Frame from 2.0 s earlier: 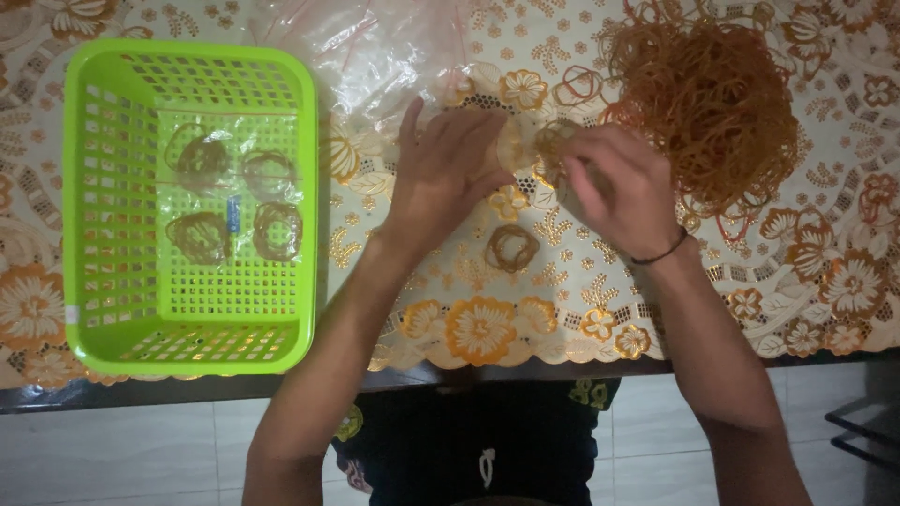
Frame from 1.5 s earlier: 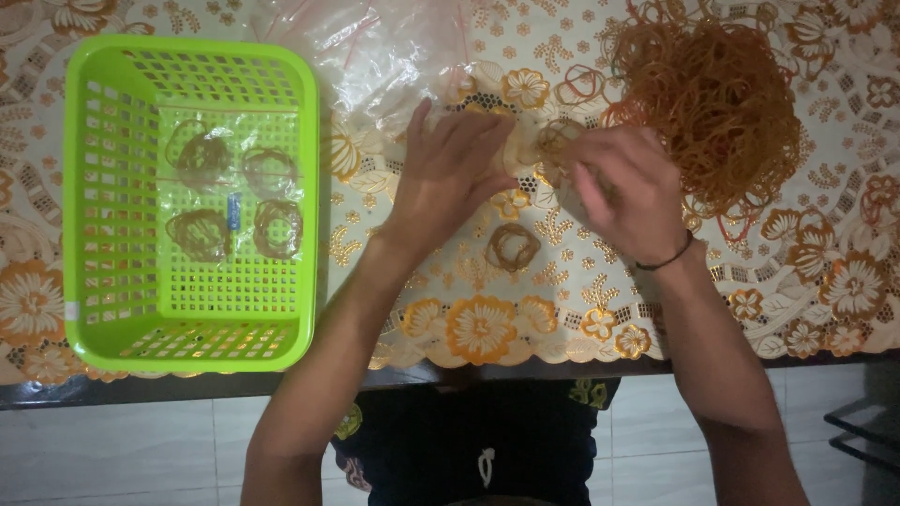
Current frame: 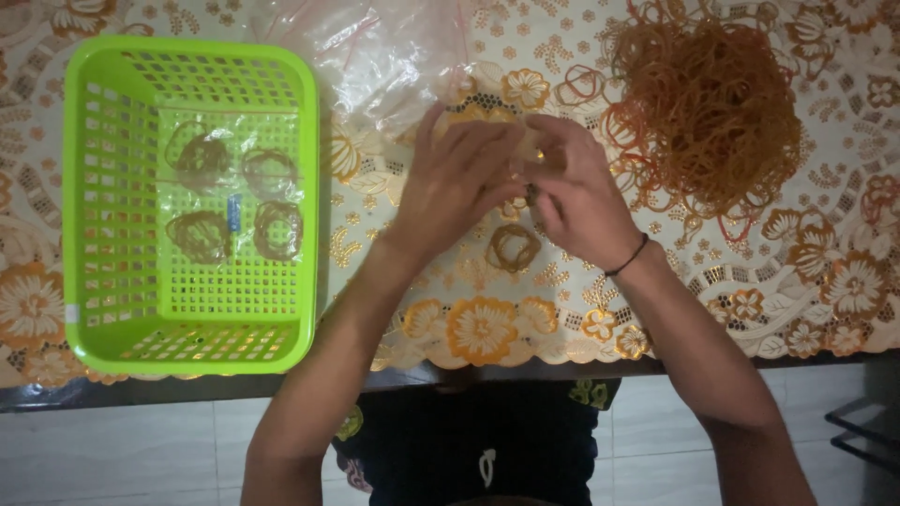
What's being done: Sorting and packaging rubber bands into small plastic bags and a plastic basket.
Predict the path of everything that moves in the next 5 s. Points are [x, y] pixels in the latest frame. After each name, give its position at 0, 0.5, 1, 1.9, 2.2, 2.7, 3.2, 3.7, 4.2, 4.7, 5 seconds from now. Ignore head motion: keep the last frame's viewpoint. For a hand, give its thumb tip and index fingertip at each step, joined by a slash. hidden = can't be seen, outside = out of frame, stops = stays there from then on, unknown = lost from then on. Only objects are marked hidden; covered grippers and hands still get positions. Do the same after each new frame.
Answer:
small bunch of brown rubber bands: [537, 155] [564, 145] [564, 145] [553, 150] [551, 152] [549, 156] [547, 155] [565, 152] stops
right hand: [536, 180]/[524, 180] [601, 143]/[595, 126] [587, 147]/[586, 138] [545, 172]/[543, 163] [532, 172]/[521, 166] [528, 167]/[512, 161] [534, 180]/[532, 187] [627, 132]/[601, 114] [575, 156]/[575, 151] [599, 140]/[600, 140] [585, 154]/[579, 155]

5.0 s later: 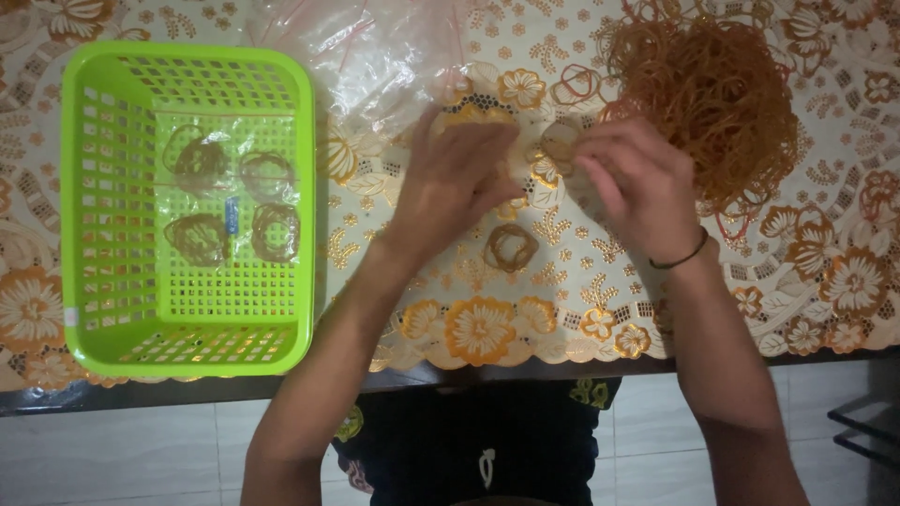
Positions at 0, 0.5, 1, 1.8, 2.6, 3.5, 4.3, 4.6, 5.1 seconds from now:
small bunch of brown rubber bands: [560, 146] [547, 153] [534, 159] hidden [557, 146] [525, 155] hidden hidden [487, 172]
left hand: [528, 191]/[515, 130] [535, 206]/[528, 146] [531, 196]/[522, 136] [525, 185]/[512, 132] [524, 184]/[513, 129] [527, 193]/[520, 132] [517, 172]/[506, 116] [510, 166]/[491, 107] [534, 191]/[504, 104]
right hand: [580, 154]/[574, 155] [525, 179]/[519, 174] [515, 179]/[508, 179] [567, 154]/[573, 123] [567, 156]/[572, 156] [545, 162]/[509, 158] [550, 168]/[531, 143] [534, 189]/[530, 185] [526, 176]/[522, 179]

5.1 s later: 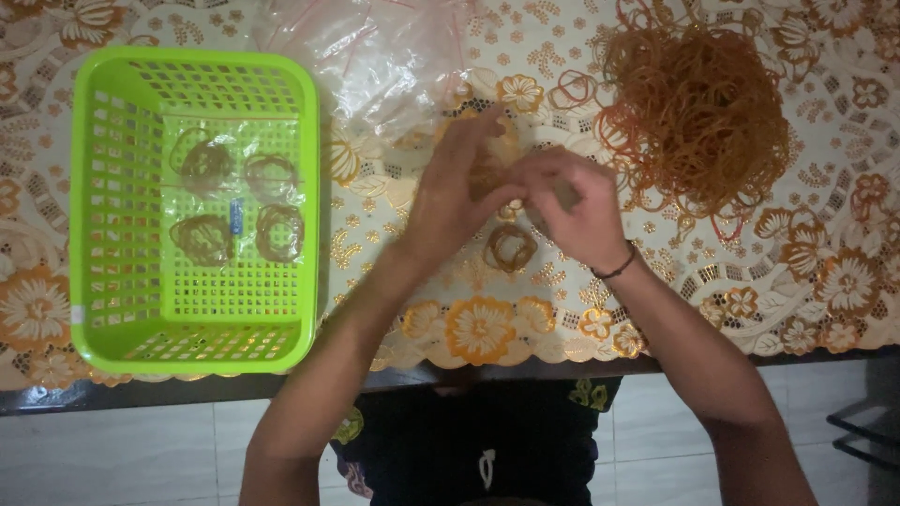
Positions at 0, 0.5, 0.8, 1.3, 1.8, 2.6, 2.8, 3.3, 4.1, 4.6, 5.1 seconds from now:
small clear zip bag: [489, 157] [516, 171] [512, 172] [511, 173] [523, 169] [504, 167] [506, 166] [511, 158] [512, 164] [510, 171] [511, 177]
small bunch of brown rubber bands: [487, 174] [510, 177] [509, 181] [506, 180] [514, 181] [505, 183] [510, 184] [518, 179] [514, 182] [509, 187] [511, 191]
left hand: [532, 192]/[503, 108] [503, 154]/[515, 145] [513, 160]/[525, 153] [507, 157]/[522, 149] [518, 167]/[520, 150] [505, 144]/[508, 138] [495, 128]/[497, 122] [485, 129]/[486, 126] [488, 136]/[490, 132] [498, 141]/[498, 139] [509, 139]/[513, 141]
right hand: [525, 178]/[521, 181] [541, 168]/[537, 153] [530, 180]/[517, 168] [534, 180]/[524, 174] [556, 162]/[539, 158] [520, 151]/[521, 128] [520, 142]/[526, 125] [540, 127]/[541, 120] [546, 130]/[542, 127] [531, 139]/[530, 132] [517, 145]/[519, 134]

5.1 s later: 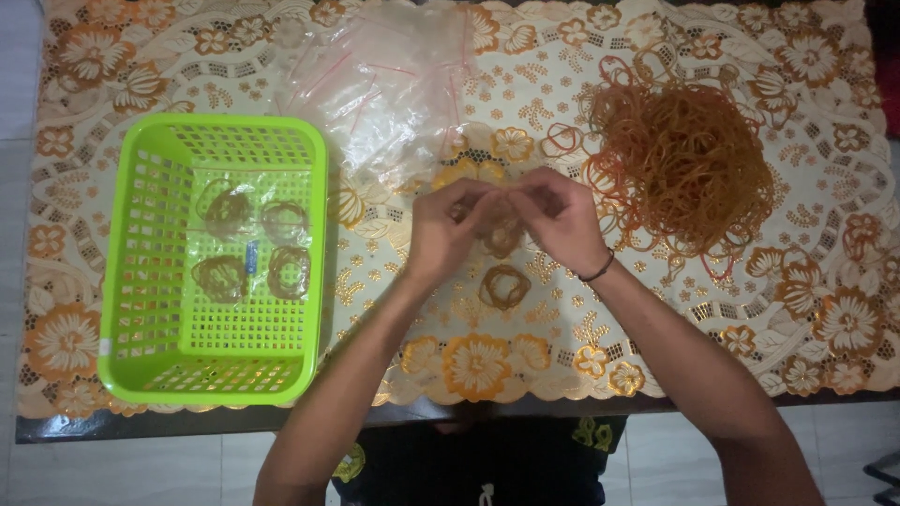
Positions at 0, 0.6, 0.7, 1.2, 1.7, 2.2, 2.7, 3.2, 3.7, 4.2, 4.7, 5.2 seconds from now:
small clear zip bag: [501, 222] [502, 223] [501, 220] [503, 206] [266, 303] [203, 317] [214, 320] stops
small clear zip bag: hidden hidden hidden hidden hidden hidden hidden hidden hidden [431, 140] [492, 188] [493, 192]
small bunch of brown rubber bands: [502, 235] [506, 234] [506, 232] [504, 220] [272, 315] [207, 327] [220, 326] stops
left hand: [498, 188]/[503, 189] [493, 191]/[502, 188] [494, 192]/[504, 189] [501, 205]/[496, 191] [257, 310]/[258, 284] [157, 332]/[148, 332] [326, 431]/[368, 401] [591, 357]/[567, 334] [492, 143]/[461, 136] [441, 122]/[459, 126] [503, 178]/[500, 150] [474, 166]/[482, 156]
right hand: [507, 193]/[509, 183] [508, 189]/[507, 184] [511, 188]/[507, 183] [565, 158]/[546, 157] [551, 170]/[542, 176] [535, 175]/[526, 180] [553, 170]/[546, 169] [555, 156]/[549, 160] [541, 174]/[526, 185] [537, 178]/[524, 182] [521, 194]/[515, 186] [519, 193]/[518, 182]

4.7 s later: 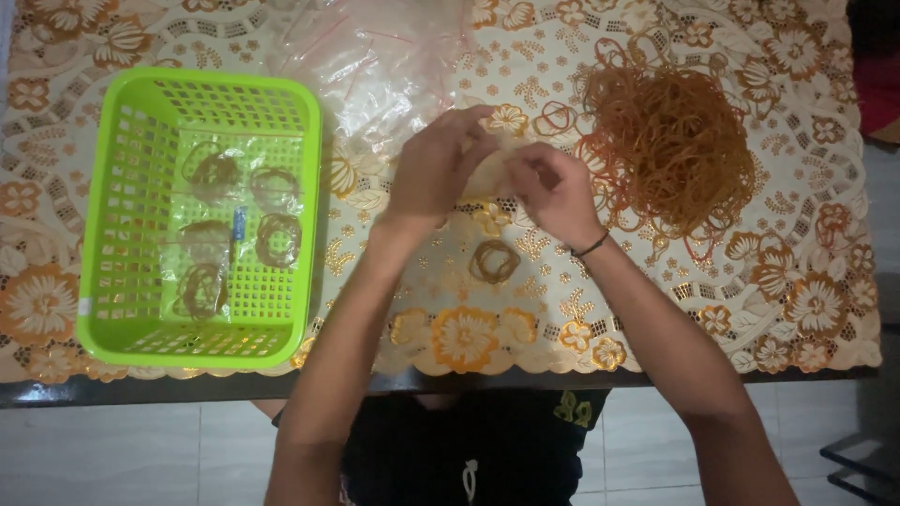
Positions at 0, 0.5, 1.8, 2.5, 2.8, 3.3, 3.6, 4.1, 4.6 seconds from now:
small clear zip bag: [485, 157] [486, 163] [522, 157] [509, 153] [498, 153] [497, 163] stops
left hand: [497, 146]/[495, 118] [467, 135]/[476, 125] [515, 172]/[508, 177] [478, 133]/[487, 119] [466, 133]/[462, 114] [471, 135]/[471, 131] [466, 126]/[468, 128] [463, 124]/[470, 131] [515, 221]/[523, 167]
right hand: [514, 166]/[507, 156] [512, 165]/[511, 153] [544, 151]/[542, 146] [527, 155]/[547, 123] [548, 165]/[547, 134] [526, 156]/[530, 139] [519, 158]/[532, 140] [518, 161]/[530, 140] [521, 179]/[532, 138]

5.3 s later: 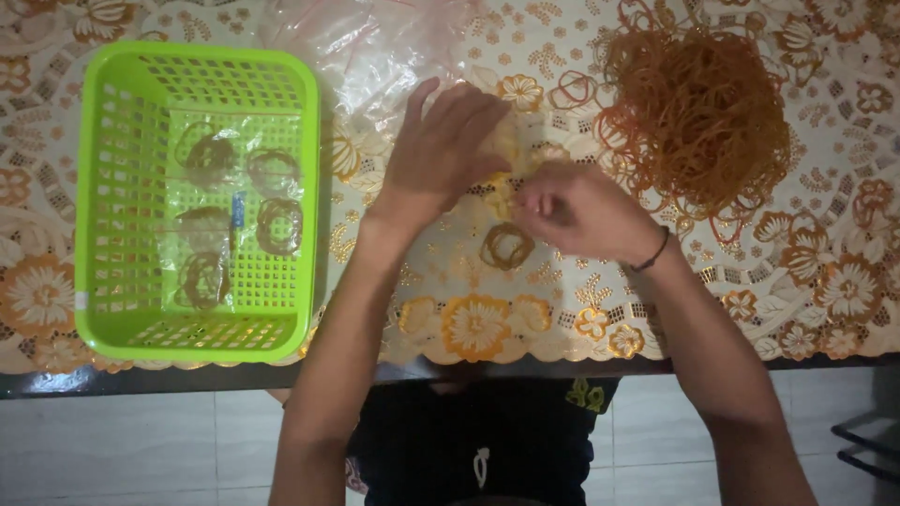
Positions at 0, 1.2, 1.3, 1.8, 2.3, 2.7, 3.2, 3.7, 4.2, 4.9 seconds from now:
small clear zip bag: [485, 145] [477, 160] [479, 157] [474, 157] [472, 158] [475, 160] [475, 162] [477, 164] [479, 166] [481, 158]
coiled bundle of brown rubber bands: [508, 246] [521, 160] [522, 159] [523, 159] [523, 159] [523, 159] [523, 159] [524, 158] [520, 164] [509, 166]
single yellow rubber band: hidden hidden hidden hidden [525, 203] [510, 211] [506, 214] hidden hidden hidden
left hand: [506, 160]/[503, 110] [495, 199]/[487, 152] [494, 201]/[489, 153] [492, 199]/[484, 148] [491, 189]/[475, 134] [494, 202]/[489, 150] [494, 207]/[491, 150] [505, 219]/[494, 155] [513, 221]/[500, 162] [504, 203]/[498, 155]
right hand: [513, 213]/[522, 223] [537, 166]/[541, 153] [540, 157]/[542, 146] [551, 148]/[551, 145] [542, 184]/[535, 188] [532, 220]/[520, 198] [521, 211]/[527, 207] [537, 186]/[538, 174] [505, 185]/[508, 182] [510, 187]/[496, 189]

